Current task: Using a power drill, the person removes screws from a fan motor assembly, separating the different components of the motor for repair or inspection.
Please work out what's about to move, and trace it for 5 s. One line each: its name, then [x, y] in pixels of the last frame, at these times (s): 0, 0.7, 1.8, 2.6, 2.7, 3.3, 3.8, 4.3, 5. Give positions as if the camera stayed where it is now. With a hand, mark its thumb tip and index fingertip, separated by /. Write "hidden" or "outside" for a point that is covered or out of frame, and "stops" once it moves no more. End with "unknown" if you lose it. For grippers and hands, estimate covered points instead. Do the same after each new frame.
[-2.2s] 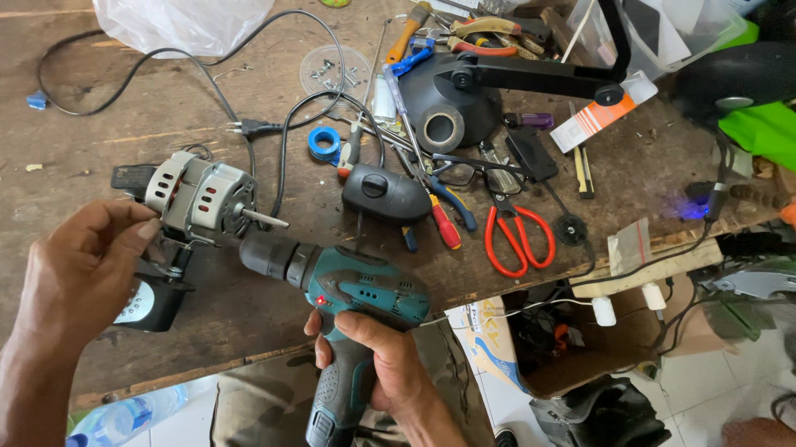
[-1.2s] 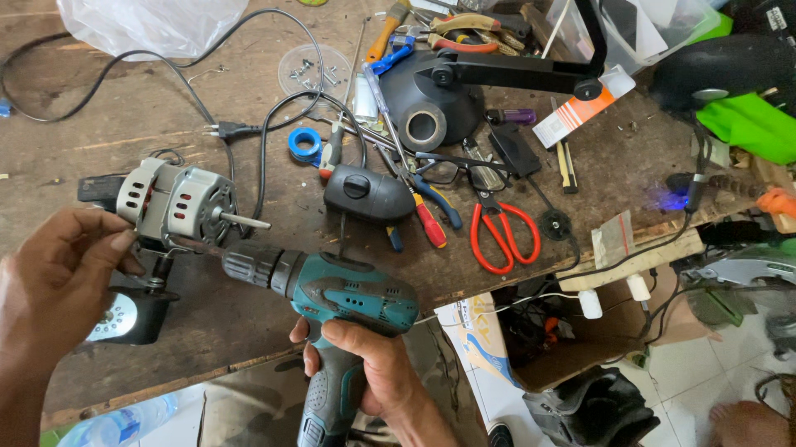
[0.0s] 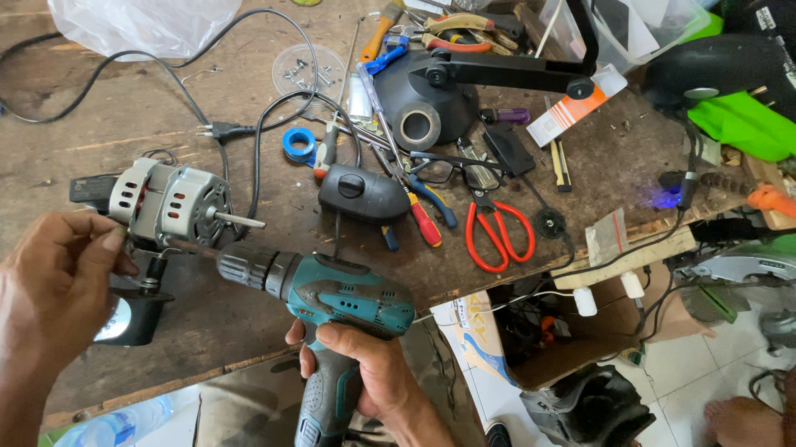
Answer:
teal cordless drill: [338, 303] [345, 306] [367, 308] [371, 308] [372, 308] [360, 306] [344, 302] stops
silver fan motor assembly: [165, 205] [164, 204] [183, 209] [183, 209] [183, 209] [176, 199] stops
left hand: [113, 235]/[116, 234] [110, 235]/[106, 233] [271, 80]/[267, 90] [67, 178]/[73, 150] [53, 239]/[60, 200] [117, 235]/[121, 226] [125, 233]/[129, 232] [127, 244]/[128, 234] [133, 236]/[129, 233]
right hand: [322, 331]/[301, 316] [330, 334]/[309, 315] [352, 328]/[333, 322] [357, 328]/[343, 309] [360, 329]/[346, 307] [347, 328]/[332, 308] [330, 324]/[318, 302] [325, 320]/[314, 306] [321, 322]/[309, 299]

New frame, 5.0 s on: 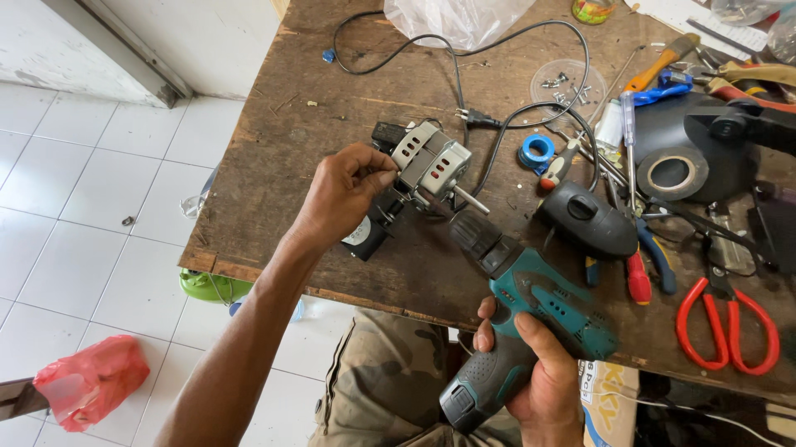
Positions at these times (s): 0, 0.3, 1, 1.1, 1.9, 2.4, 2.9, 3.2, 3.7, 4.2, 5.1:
teal cordless drill: [540, 305] [541, 304] [537, 303] [548, 322] [543, 305] [540, 306] [543, 302] stops
clear-handled screwdriver: [629, 134] [629, 134] [629, 134] [629, 134] [633, 116] [670, 102] [357, 126] [340, 165] [385, 120] [375, 126] [416, 85]
left hand: [391, 178]/[392, 175] [391, 176]/[392, 175] [574, 201]/[569, 198] [627, 264]/[632, 254] [640, 164]/[628, 151] [639, 146]/[639, 144] [414, 154]/[412, 152] [386, 169]/[384, 169] [408, 154]/[386, 162] [403, 157]/[393, 161] [413, 139]/[398, 140]
right hand: [520, 316]/[506, 290] [520, 314]/[502, 297] [518, 316]/[497, 295] [517, 317]/[500, 314] [526, 315]/[498, 296] [526, 314]/[498, 292] [529, 314]/[504, 296] [529, 314]/[506, 292] stops

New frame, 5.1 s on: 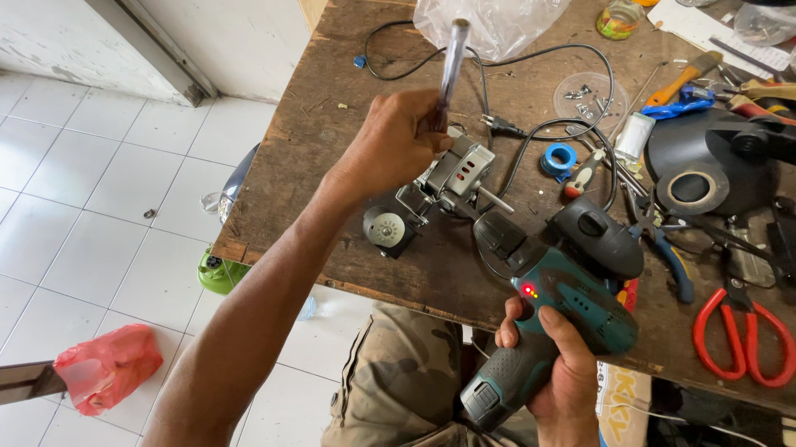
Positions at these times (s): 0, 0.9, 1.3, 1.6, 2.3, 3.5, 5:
clear-handled screwdriver: [446, 89] [459, 87] [453, 85] [470, 90] [331, 138] [374, 250] [436, 63]
left hand: [440, 141]/[427, 140] [454, 143]/[440, 141] [450, 141]/[429, 146] [448, 144]/[428, 149] [387, 162]/[381, 159] [412, 215]/[422, 194] [436, 55]/[461, 69]
right hand: [541, 311]/[527, 293] [546, 311]/[530, 290] [547, 313]/[532, 288] [544, 310]/[530, 289] [553, 314]/[537, 289] [562, 309]/[542, 282] [559, 305]/[536, 282]

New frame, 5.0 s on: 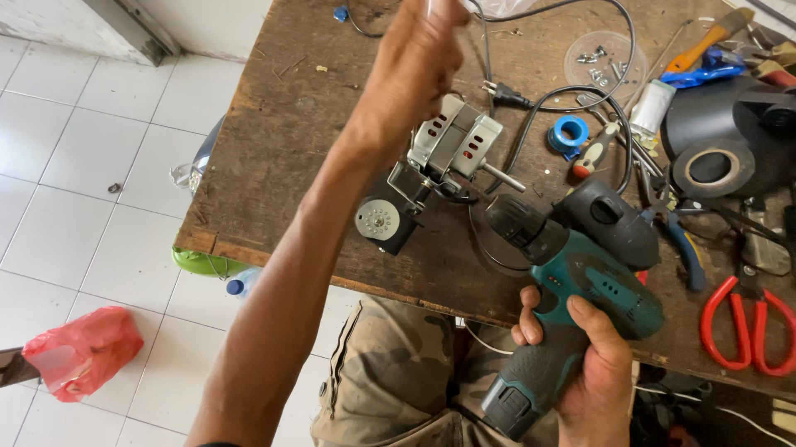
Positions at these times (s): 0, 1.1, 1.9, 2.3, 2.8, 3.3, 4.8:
clear-handled screwdriver: [435, 19] [422, 108] hidden hidden hidden hidden [351, 249]
left hand: [442, 6]/[467, 27] outside/[400, 45] outside/[423, 62] [429, 5]/[435, 80] outside/[426, 67] outside/[434, 72] [382, 224]/[387, 207]

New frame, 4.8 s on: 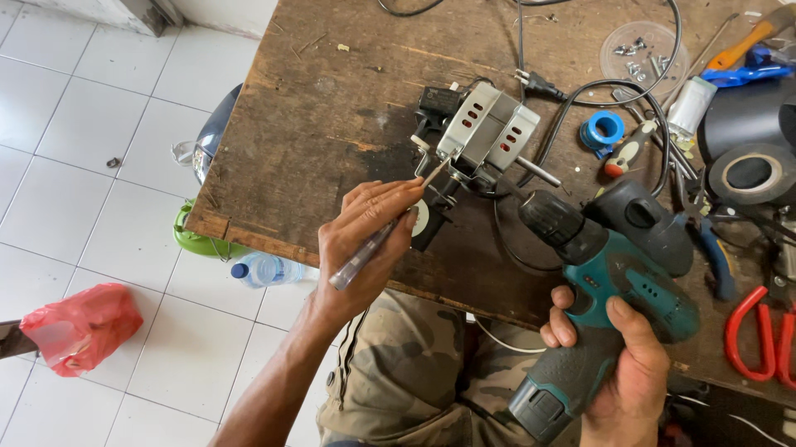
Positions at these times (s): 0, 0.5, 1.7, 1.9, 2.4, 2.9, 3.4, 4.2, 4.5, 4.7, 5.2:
teal cordless drill: [619, 289] [628, 282] [634, 271] [634, 270] [630, 273] [630, 273] [631, 275] [643, 267] [643, 278] [640, 302] [598, 396]
clear-handled screwdriver: [379, 238] [387, 241] [377, 214] [376, 213] [334, 141] [431, 65] [452, 49] [461, 35] [395, 24] [393, 93] [396, 136]
left hand: [413, 213]/[421, 195] [417, 217]/[425, 199] [409, 197]/[420, 182] [407, 196]/[418, 183] [377, 134]/[381, 138] [468, 95]/[421, 115] [481, 78]/[449, 92] [492, 49]/[459, 72] [412, 17]/[405, 47] [399, 111]/[378, 113] [546, 117]/[556, 101]
right hand: [613, 306]/[581, 268] [621, 295]/[585, 261] [618, 285]/[594, 253] [620, 285]/[591, 249] [621, 287]/[589, 250] [620, 288]/[589, 247] [617, 288]/[587, 253] [630, 284]/[595, 246] [634, 292]/[595, 259] [626, 317]/[593, 280] [594, 413]/[564, 367]

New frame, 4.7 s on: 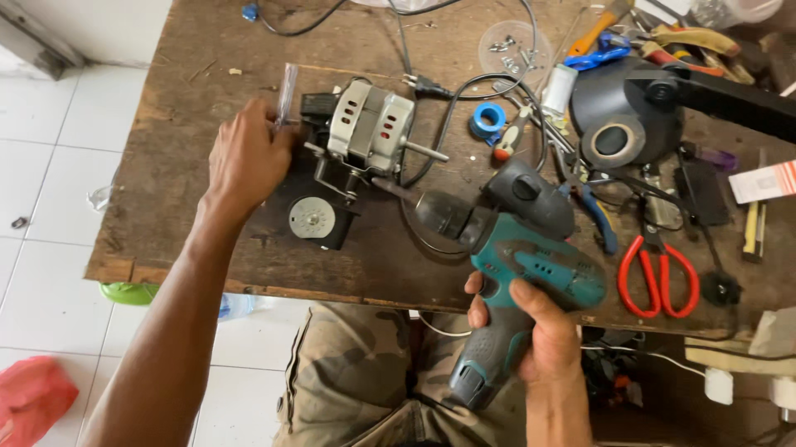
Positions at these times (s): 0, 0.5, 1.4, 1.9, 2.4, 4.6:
teal cordless drill: [529, 269] [524, 363] [497, 358] [497, 358] [491, 346] [494, 339]
clear-handled screwdriver: [285, 112] [292, 152] stops
blue-handled needle-nose pliers: [587, 201] [587, 201] [604, 189] [627, 191] [433, 227] [304, 260]
left hand: [295, 129]/[276, 133] [405, 117]/[409, 102] [628, 233]/[638, 238] [620, 193]/[623, 178] [434, 283]/[452, 268] [339, 277]/[331, 267]
right hand: [516, 285]/[492, 258] [520, 379]/[494, 343] [488, 378]/[459, 360] [491, 376]/[458, 360] [487, 359]/[460, 360] [485, 355]/[458, 358]

